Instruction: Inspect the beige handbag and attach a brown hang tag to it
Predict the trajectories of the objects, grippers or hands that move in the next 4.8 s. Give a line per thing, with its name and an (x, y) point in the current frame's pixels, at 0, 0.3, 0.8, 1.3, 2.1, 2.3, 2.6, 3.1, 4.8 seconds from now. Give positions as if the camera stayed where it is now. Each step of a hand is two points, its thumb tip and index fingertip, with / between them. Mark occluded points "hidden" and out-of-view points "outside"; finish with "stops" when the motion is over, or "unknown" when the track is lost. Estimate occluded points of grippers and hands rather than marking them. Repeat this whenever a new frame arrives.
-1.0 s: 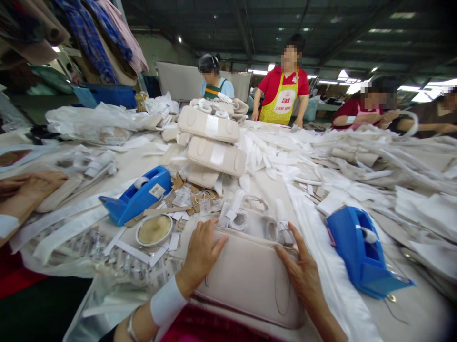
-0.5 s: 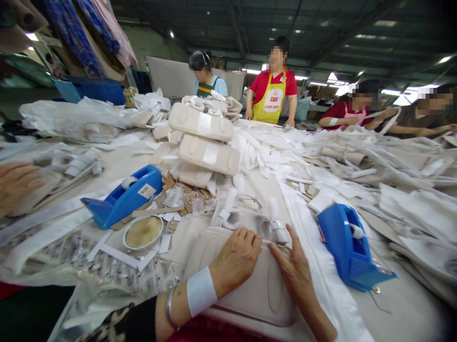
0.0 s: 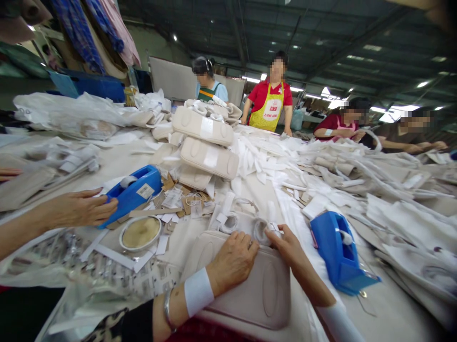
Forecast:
beige handbag: (243, 276) (244, 276) (237, 267) (228, 264) (224, 264) (228, 260) (230, 252) (244, 255) hidden
left hand: (253, 254)/(255, 250) (253, 253)/(253, 253) (236, 237)/(240, 228) (227, 220)/(228, 211) (234, 208)/(244, 205) (249, 196)/(260, 195) (256, 202)/(257, 202) (252, 203)/(252, 203) unknown
right hand: (266, 227)/(270, 232) (271, 230)/(275, 230) (252, 240)/(244, 236) (254, 242)/(241, 223) (253, 242)/(238, 227) (253, 244)/(239, 227) (256, 243)/(242, 226) (258, 208)/(254, 203) (182, 202)/(180, 202)

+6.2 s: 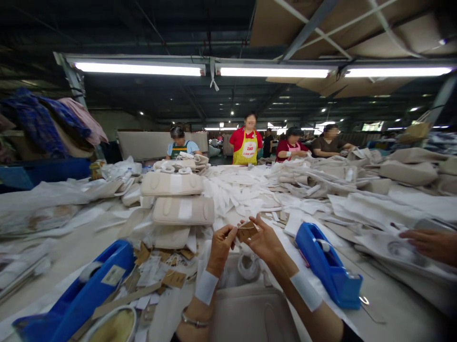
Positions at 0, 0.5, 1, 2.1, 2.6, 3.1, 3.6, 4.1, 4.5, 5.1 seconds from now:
brown hang tag: (247, 231) (246, 237) (253, 256) (234, 256) (232, 252) (226, 250) (240, 251) (247, 244) (255, 240) hidden
left hand: (238, 228)/(238, 238) (233, 227)/(232, 235) (228, 227)/(229, 232) (218, 222)/(219, 231) (213, 221)/(215, 230) (216, 220)/(218, 227) (220, 220)/(223, 218) (221, 222)/(220, 220) (225, 224)/(221, 224) (234, 251)/(239, 253)
right hand: (255, 215)/(252, 219) (252, 239)/(254, 220) (260, 253)/(255, 232) (239, 250)/(235, 216) (235, 240)/(233, 234) (237, 257)/(232, 249) (230, 245)/(229, 236) (230, 224)/(232, 231) (239, 220)/(239, 223) (237, 241)/(239, 243)

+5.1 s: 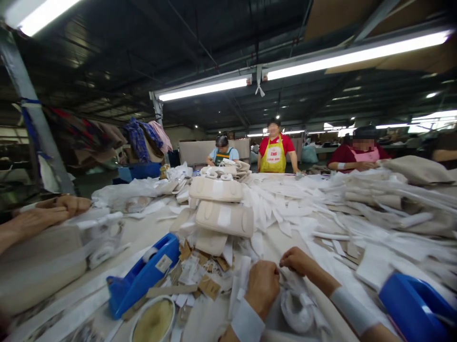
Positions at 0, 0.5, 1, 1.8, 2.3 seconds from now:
left hand: (276, 278)/(283, 281) (272, 276)/(279, 274) (275, 276)/(273, 269) (276, 258)/(272, 258) (274, 255)/(266, 249)
right hand: (280, 264)/(283, 268) (279, 270)/(279, 273) (277, 270)/(283, 273) (292, 259)/(279, 248) (281, 252)/(287, 259)

